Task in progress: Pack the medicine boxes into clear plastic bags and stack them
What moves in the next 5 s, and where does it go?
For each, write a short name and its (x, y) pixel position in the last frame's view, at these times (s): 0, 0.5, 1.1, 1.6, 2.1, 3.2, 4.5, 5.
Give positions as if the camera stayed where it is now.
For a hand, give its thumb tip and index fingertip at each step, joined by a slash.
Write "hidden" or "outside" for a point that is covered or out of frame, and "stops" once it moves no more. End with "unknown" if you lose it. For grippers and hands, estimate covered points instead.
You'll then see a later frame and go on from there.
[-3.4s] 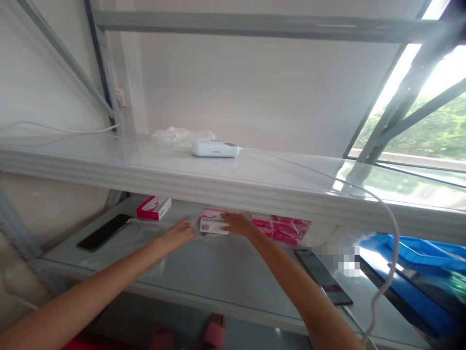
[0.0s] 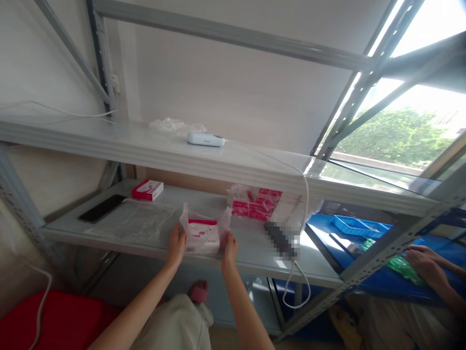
pink and white medicine box: (203, 234) (203, 237) (201, 238) (201, 238) (201, 238) (201, 238) (201, 246) (239, 201)
clear plastic bag: (203, 233) (203, 230) (204, 234) (201, 229) (200, 228) (200, 229) (201, 245) (241, 200)
right hand: (230, 234)/(225, 231) (224, 206)/(213, 214) (200, 222)/(199, 217) (205, 208)/(205, 218) unknown

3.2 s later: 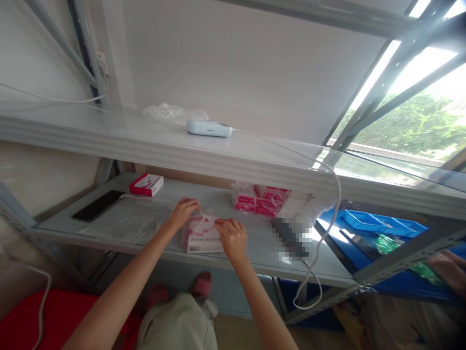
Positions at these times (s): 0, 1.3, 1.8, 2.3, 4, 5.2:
pink and white medicine box: (205, 236) (205, 249) (246, 197) (246, 205) (249, 202) (244, 200)
clear plastic bag: (204, 232) (205, 250) (248, 197) (248, 204) (249, 201) (243, 197)
clear plastic bag: (130, 220) (130, 220) (130, 220) (130, 220) (130, 220) (181, 227)
left hand: (196, 213)/(201, 215) (194, 254)/(189, 247) (234, 190)/(235, 185) (238, 198)/(239, 195) (236, 206)/(232, 193) (169, 246)/(180, 237)
right hand: (216, 229)/(211, 227) (221, 253)/(221, 244) (258, 197)/(259, 194) (257, 203)/(256, 198) (254, 204)/(259, 199) (199, 238)/(195, 237)

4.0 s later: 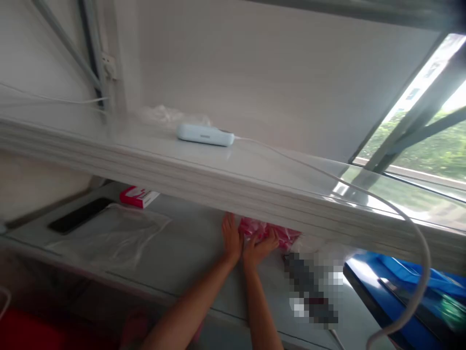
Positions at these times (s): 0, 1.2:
clear plastic bag: (252, 229) (244, 223)
clear plastic bag: (113, 238) (169, 248)
left hand: (237, 230)/(233, 213) (138, 283)/(156, 270)
right hand: (258, 232)/(265, 225) (181, 275)/(177, 270)

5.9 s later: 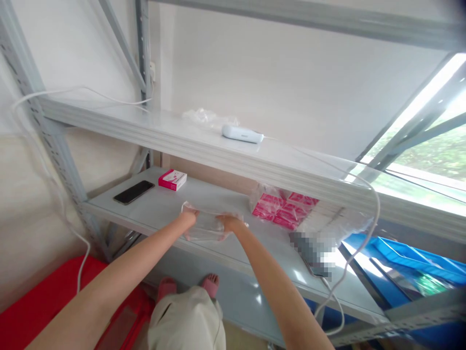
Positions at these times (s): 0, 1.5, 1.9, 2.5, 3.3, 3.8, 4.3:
pink and white medicine box: (173, 180) (173, 180) (173, 180) (173, 180) (177, 180) (178, 188) (179, 198)
clear plastic bag: (210, 223) (212, 219) (213, 221) (215, 225) stops
left hand: (195, 239)/(202, 213) (204, 232)/(207, 215) (194, 230)/(204, 213) (200, 234)/(210, 214) (183, 184)/(172, 170) unknown

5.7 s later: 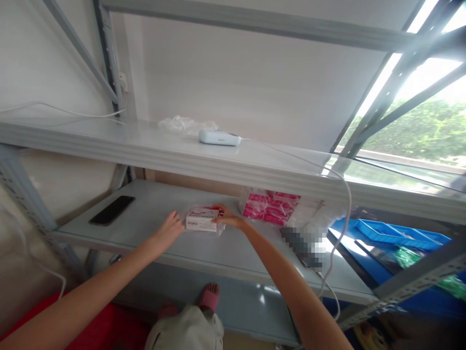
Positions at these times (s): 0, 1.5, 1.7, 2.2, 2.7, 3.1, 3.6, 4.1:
pink and white medicine box: hidden (197, 227) (197, 228) (199, 233) (201, 239) stops
clear plastic bag: (204, 223) (201, 230) (202, 231) (202, 235) (201, 226) (201, 225) (196, 227) (202, 228)
left hand: (180, 228)/(187, 228) (188, 243)/(197, 235) (194, 250)/(197, 250) (194, 249)/(198, 241) (170, 212)/(173, 218) (176, 209)/(194, 204) (172, 205)/(170, 204) (201, 204)/(201, 210)

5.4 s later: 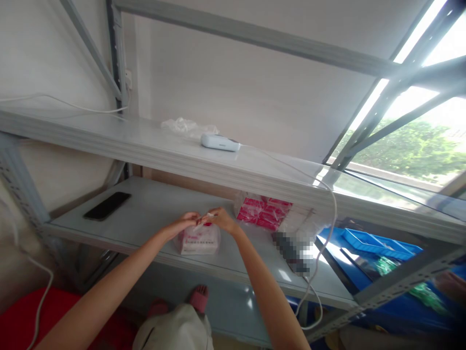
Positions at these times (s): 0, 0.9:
left hand: (199, 221)/(202, 223) (196, 210)/(197, 213)

